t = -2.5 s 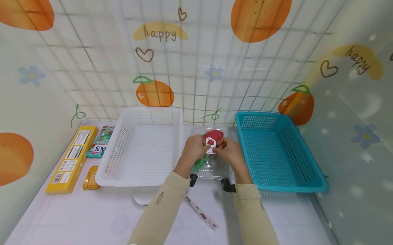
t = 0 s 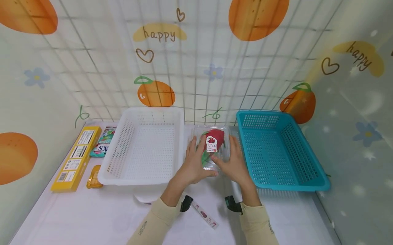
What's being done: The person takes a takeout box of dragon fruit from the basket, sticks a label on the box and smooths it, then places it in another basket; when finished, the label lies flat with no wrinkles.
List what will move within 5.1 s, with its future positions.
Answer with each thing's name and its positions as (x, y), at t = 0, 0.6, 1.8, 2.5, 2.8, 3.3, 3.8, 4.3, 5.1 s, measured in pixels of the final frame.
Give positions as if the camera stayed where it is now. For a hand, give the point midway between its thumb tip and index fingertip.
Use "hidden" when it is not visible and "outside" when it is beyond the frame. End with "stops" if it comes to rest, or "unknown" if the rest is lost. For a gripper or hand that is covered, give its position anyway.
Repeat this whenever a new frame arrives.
left hand: (210, 153) (207, 157) (205, 158) (205, 158) (205, 158) (205, 159) (204, 159) (204, 159) (205, 155)
right hand: (220, 146) (218, 153) (216, 158) (217, 158) (217, 158) (217, 158) (217, 158) (217, 156) (220, 154)

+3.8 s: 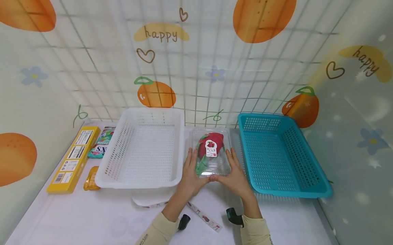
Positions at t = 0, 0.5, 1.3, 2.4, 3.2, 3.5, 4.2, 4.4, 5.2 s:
white and red fruit label sticker: (211, 148) (212, 147) (213, 143) (223, 139) (237, 140) (241, 141) (250, 141) (251, 141) (258, 143)
clear plastic box of dragon fruit: (211, 154) (212, 152) (212, 149) (222, 146) (235, 148) (240, 148) (247, 149) (249, 149) (257, 150)
left hand: (204, 162) (205, 162) (206, 159) (215, 156) (228, 158) (232, 159) (240, 161) (242, 162) (248, 163)
right hand: (217, 161) (218, 160) (221, 158) (231, 155) (245, 156) (249, 157) (258, 158) (261, 158) (267, 159)

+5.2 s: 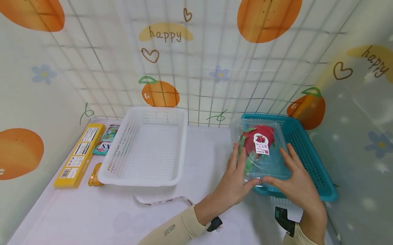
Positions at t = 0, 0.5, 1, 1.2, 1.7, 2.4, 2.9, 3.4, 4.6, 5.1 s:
white and red fruit label sticker: (261, 144) (265, 142) (267, 142) (268, 142) (270, 142) (271, 141) (275, 141) (277, 141) (280, 143) (278, 144)
clear plastic box of dragon fruit: (259, 150) (263, 149) (266, 149) (266, 148) (268, 149) (269, 148) (272, 148) (275, 147) stops
right hand: (270, 160) (274, 159) (276, 159) (277, 159) (277, 160) (279, 158) (281, 158) (284, 158) stops

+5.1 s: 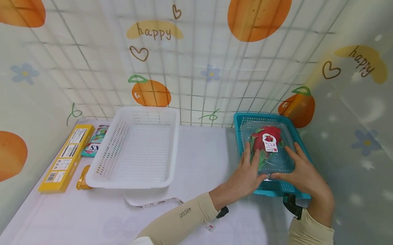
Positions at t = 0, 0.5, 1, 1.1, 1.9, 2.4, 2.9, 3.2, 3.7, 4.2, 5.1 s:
left hand: (261, 162) (261, 162) (262, 162) (262, 163) (263, 163) (264, 163) (264, 163) (264, 163) (265, 165) (265, 166) (262, 172)

